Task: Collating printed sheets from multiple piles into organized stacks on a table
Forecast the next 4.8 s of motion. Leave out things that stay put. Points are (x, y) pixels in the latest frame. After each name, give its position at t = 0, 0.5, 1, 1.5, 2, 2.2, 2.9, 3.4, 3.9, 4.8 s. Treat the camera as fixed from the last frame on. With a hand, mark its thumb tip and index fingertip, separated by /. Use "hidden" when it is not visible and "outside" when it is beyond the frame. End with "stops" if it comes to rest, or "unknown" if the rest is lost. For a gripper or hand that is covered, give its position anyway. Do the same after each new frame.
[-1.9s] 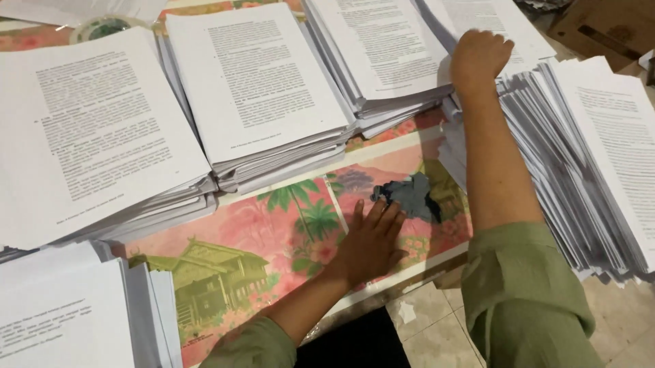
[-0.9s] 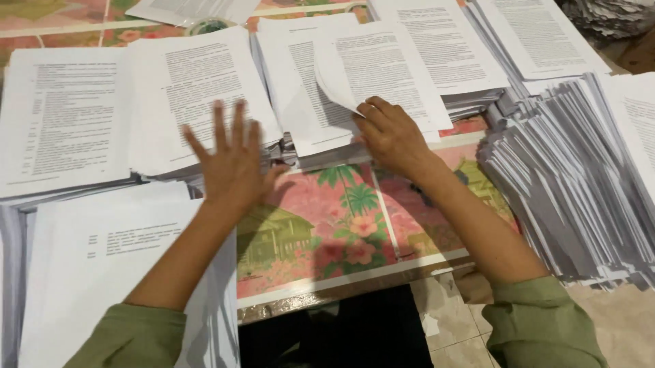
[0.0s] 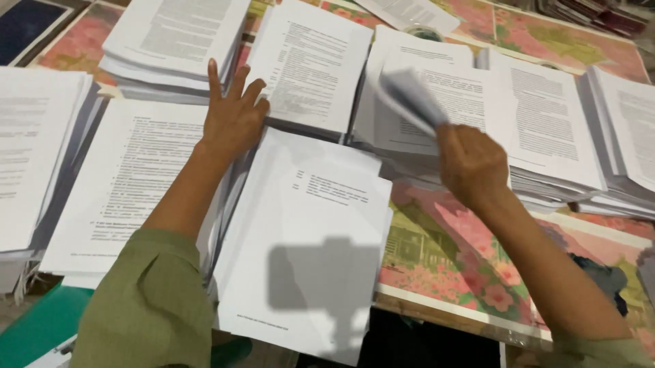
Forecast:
bundle of printed sheets: (430, 104) (283, 59) (239, 22) (118, 74) (32, 177) (31, 180) (84, 184) (289, 227) (323, 252) (390, 277)
left hand: (255, 110)/(258, 107) (188, 62)/(166, 14) (153, 66)/(162, 75) outside (61, 265)/(66, 258) (157, 287)/(125, 256) (193, 303)/(176, 265) (283, 355)/(285, 355) (258, 342)/(195, 329) (372, 310)/(341, 298)
right hand: (453, 131)/(447, 141) (322, 94)/(300, 87) (232, 43)/(237, 48) (203, 83)/(138, 85) (49, 222)/(81, 225) (75, 199)/(100, 195) (160, 202)/(175, 207) (363, 239)/(381, 265) (401, 289)/(422, 294) (443, 285)/(436, 260)

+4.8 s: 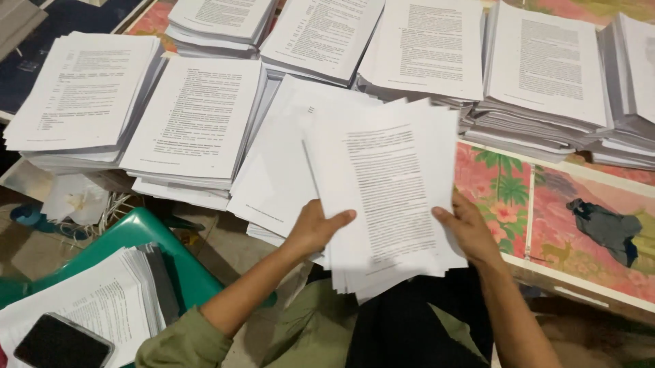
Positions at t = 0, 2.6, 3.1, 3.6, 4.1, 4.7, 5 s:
bundle of printed sheets: (384, 194) hidden hidden hidden outside hidden hidden
left hand: (362, 211)/(340, 211) (574, 268)/(591, 227) (585, 262)/(592, 219) (585, 261)/(594, 221) (579, 262)/(591, 224) (581, 262)/(599, 225) (571, 250)/(599, 226)

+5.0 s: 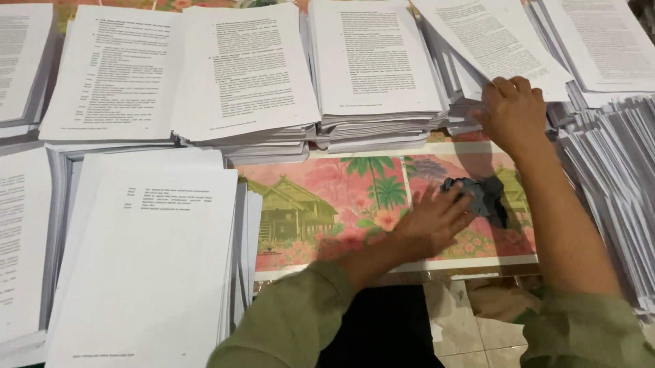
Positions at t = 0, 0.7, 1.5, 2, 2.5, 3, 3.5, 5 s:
bundle of printed sheets: (491, 43) (394, 66) (166, 62) (120, 72) (88, 70) outside outside hidden
left hand: (458, 238)/(472, 206) (267, 158)/(234, 111) (99, 114)/(86, 77) (24, 127)/(0, 103) outside outside outside outside/(151, 364)
right hand: (474, 113)/(494, 101) (399, 126)/(383, 107) (229, 91)/(188, 78) (156, 135)/(154, 143) (125, 107)/(74, 104) (14, 140)/outside outside unknown

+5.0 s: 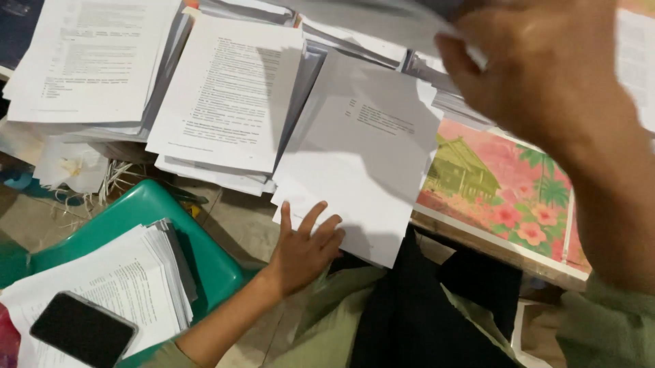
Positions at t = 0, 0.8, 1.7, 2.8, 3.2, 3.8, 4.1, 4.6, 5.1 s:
bundle of printed sheets: hidden (360, 169) (471, 129) (560, 140) outside outside outside stops
left hand: (340, 256)/(338, 235) (338, 236)/(326, 228) (471, 201)/(451, 169) (571, 173)/(560, 145) outside (613, 252)/(630, 230) (608, 261)/(626, 231) (618, 258)/(639, 231) (607, 259)/(637, 232)

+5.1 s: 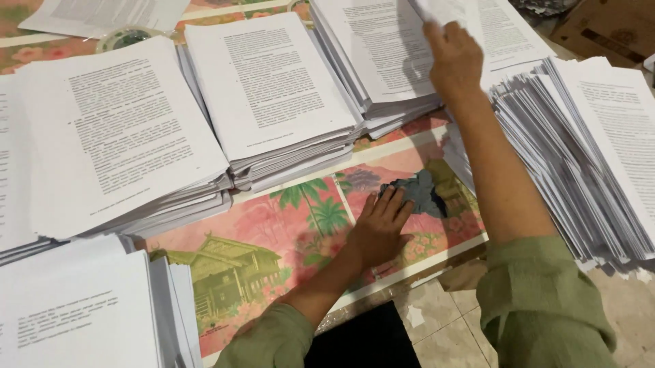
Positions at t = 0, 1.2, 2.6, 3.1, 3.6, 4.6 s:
bundle of printed sheets: (476, 26) (211, 100) outside outside outside outside
left hand: (413, 239)/(412, 204) outside outside outside outside outside
right hand: (448, 50)/(431, 34) (278, 128)/(235, 125) outside outside outside outside

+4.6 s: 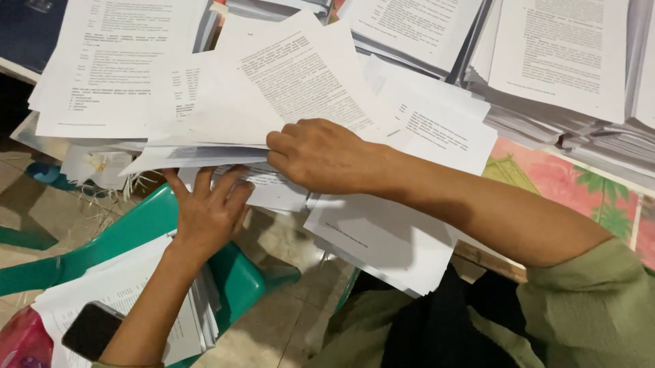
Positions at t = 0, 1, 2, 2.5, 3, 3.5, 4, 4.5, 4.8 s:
bundle of printed sheets: (281, 97) (275, 51) (398, 207) (632, 176) (601, 196) outside outside outside outside
left hand: (244, 194)/(242, 187) (366, 262)/(373, 265) (398, 228)/(365, 216) (645, 230)/(592, 197) (646, 227)/(618, 193) outside outside outside outside
right hand: (277, 151)/(285, 156) (431, 66)/(422, 75) (487, 222)/(478, 203) outside outside outside outside outside outside

